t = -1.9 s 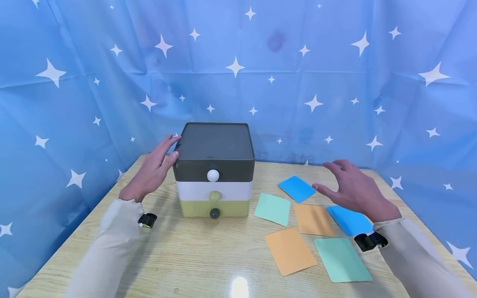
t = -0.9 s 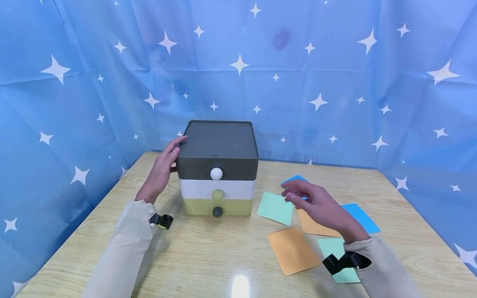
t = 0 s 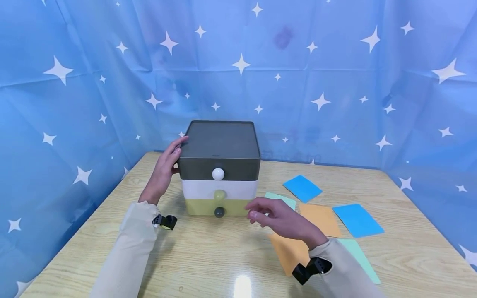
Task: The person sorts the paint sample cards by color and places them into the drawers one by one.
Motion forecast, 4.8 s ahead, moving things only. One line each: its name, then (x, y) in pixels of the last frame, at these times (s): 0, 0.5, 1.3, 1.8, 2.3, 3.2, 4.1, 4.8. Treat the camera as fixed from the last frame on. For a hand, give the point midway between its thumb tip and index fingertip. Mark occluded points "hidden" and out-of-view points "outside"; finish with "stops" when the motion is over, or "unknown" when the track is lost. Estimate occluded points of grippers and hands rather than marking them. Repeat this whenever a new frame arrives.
dark gray drawer with white knob: (218, 170) (218, 170) (218, 170) (218, 170) (218, 169) (218, 173) (217, 182) (216, 189)
right hand: (254, 214) (241, 200) (223, 182) (219, 175) (217, 175) (217, 179) (216, 189) (215, 197)

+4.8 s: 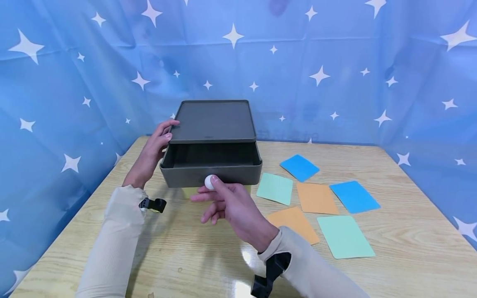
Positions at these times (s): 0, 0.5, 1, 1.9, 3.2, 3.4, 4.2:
dark gray drawer with white knob: (211, 175) (210, 182) stops
right hand: (209, 184) (207, 192) (206, 198) (241, 237) (266, 193) (268, 191) (273, 188)

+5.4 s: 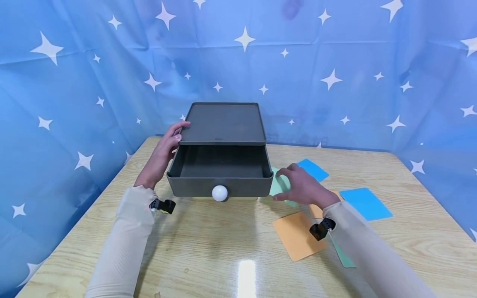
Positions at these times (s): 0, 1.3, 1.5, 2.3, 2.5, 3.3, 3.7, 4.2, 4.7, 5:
mint green paint sample card: (283, 186) (292, 174) (293, 170) (299, 155) (295, 152) (270, 159) (257, 162) (239, 168) (236, 168) (234, 163)
right hand: (281, 188) (294, 178) (295, 175) (299, 160) (296, 158) (272, 166) (260, 171) (244, 177) (239, 175) (237, 169)

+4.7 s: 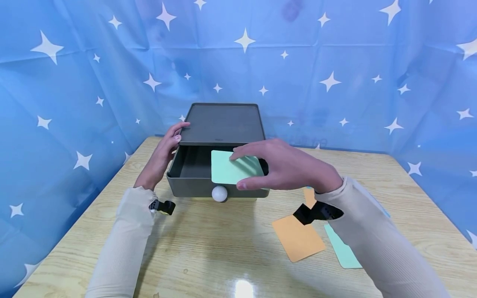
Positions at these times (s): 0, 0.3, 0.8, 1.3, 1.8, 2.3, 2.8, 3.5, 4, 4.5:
right hand: (240, 175) (237, 170) (239, 165) (243, 164) (262, 167) (292, 177) (310, 194) (321, 222) (333, 238) (341, 247)

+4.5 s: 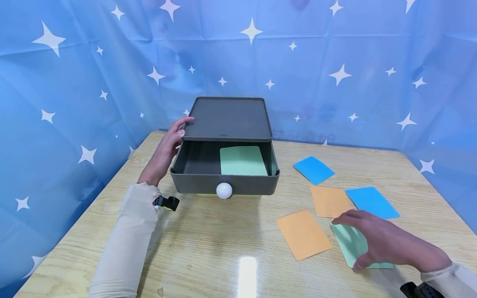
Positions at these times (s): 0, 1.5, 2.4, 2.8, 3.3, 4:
mint green paint sample card: (358, 245) (356, 240) (345, 217) (341, 198) (336, 181) (305, 161)
right hand: (349, 248) (345, 242) (333, 221) (331, 204) (325, 186) (296, 167)

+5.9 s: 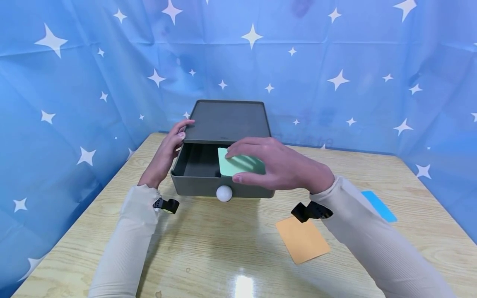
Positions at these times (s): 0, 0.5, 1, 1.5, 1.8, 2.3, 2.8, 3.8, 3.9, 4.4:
dark gray drawer with white knob: (224, 186) (224, 186) (224, 186) (224, 186) (224, 186) (224, 186) (224, 186) (226, 179) (226, 175) (226, 165)
right hand: (235, 170) (239, 168) (244, 167) (249, 169) (248, 172) (242, 195) (229, 213) (231, 184) (231, 181) (230, 173)

